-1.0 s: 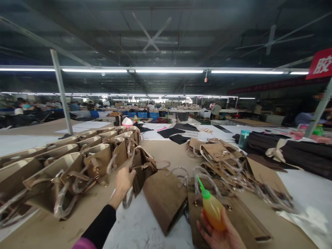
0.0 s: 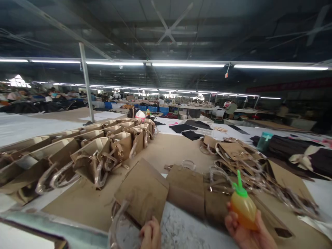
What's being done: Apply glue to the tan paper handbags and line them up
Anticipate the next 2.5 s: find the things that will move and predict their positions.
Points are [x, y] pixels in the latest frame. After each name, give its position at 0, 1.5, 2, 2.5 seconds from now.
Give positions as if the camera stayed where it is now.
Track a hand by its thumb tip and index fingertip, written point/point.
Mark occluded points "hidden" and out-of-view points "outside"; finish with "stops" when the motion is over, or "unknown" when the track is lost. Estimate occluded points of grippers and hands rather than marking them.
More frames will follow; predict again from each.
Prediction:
glue squeeze bottle with green nozzle: [244, 207] [163, 169] [178, 180] [191, 170]
tan handbag with wrapped handles: [143, 194] [123, 194] [133, 200] [145, 207]
left hand: [151, 220]/[156, 205] [120, 184]/[117, 175] unknown
right hand: [254, 204]/[238, 199] [169, 166]/[157, 171] [183, 176]/[171, 180] [197, 169]/[180, 167]

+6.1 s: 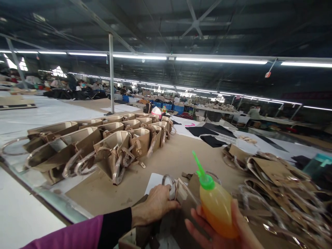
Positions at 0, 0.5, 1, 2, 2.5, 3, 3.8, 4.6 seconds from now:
glue squeeze bottle with green nozzle: hidden [235, 215] outside [249, 227] [254, 237] [252, 236] [243, 239] outside
tan handbag with wrapped handles: [163, 221] [170, 241] [161, 236] [154, 228] [156, 230] [156, 234] [155, 240] [158, 242]
left hand: [181, 210]/[176, 198] [179, 207]/[177, 207] [179, 199]/[177, 192] [175, 202]/[173, 197] [177, 204]/[175, 198] unknown

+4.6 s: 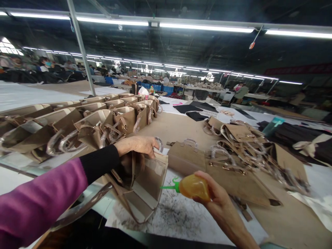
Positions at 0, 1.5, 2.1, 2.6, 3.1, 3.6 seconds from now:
glue squeeze bottle with green nozzle: [193, 187] [184, 183] [181, 186] [178, 197] [177, 213] [173, 235]
tan handbag with wrapped handles: [139, 181] [123, 209] [121, 213] [117, 215] [119, 214] [120, 214]
left hand: [152, 159]/[157, 159] [137, 179]/[144, 176] [134, 181]/[143, 179] [136, 181]/[142, 178] stops
right hand: [194, 194]/[194, 177] [184, 188]/[187, 173] [181, 190]/[184, 176] [180, 198]/[182, 183] [179, 218]/[180, 197] [176, 245]/[176, 214]

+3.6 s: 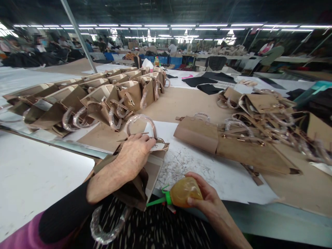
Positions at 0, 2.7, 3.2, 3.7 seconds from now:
glue squeeze bottle with green nozzle: [185, 193] outside outside [234, 138]
tan handbag with wrapped handles: [135, 176] hidden hidden [139, 150]
right hand: [187, 200]/[187, 178] outside outside/[322, 167] [251, 140]/[228, 136]

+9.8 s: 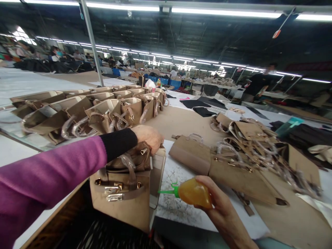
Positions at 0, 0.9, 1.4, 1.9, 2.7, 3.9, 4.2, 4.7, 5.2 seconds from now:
glue squeeze bottle with green nozzle: [194, 192] [197, 181] [183, 169] [181, 172] [179, 177] [178, 201] [182, 201] [179, 206] [178, 208]
tan handbag with wrapped handles: hidden [134, 159] [122, 167] [119, 172] [117, 178] [117, 180] [119, 179] stops
right hand: [196, 199]/[195, 182] [201, 183]/[201, 169] [183, 173]/[188, 160] unknown

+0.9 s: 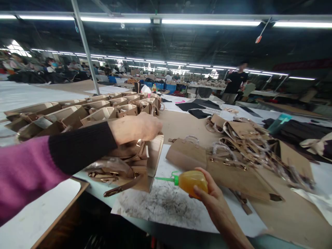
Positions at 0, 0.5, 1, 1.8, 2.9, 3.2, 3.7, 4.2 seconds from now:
glue squeeze bottle with green nozzle: [192, 183] [179, 172] [177, 175] [176, 180] [174, 204] [179, 204] [176, 209] [175, 211]
tan handbag with wrapped handles: [130, 165] [118, 173] [115, 179] [113, 185] [114, 187] [115, 185] stops
left hand: [153, 142]/[155, 141] [138, 157]/[143, 153] [130, 172]/[140, 164] [130, 178]/[135, 173] [127, 183]/[135, 177] stops
right hand: [195, 184]/[196, 170] [178, 175]/[183, 163] unknown

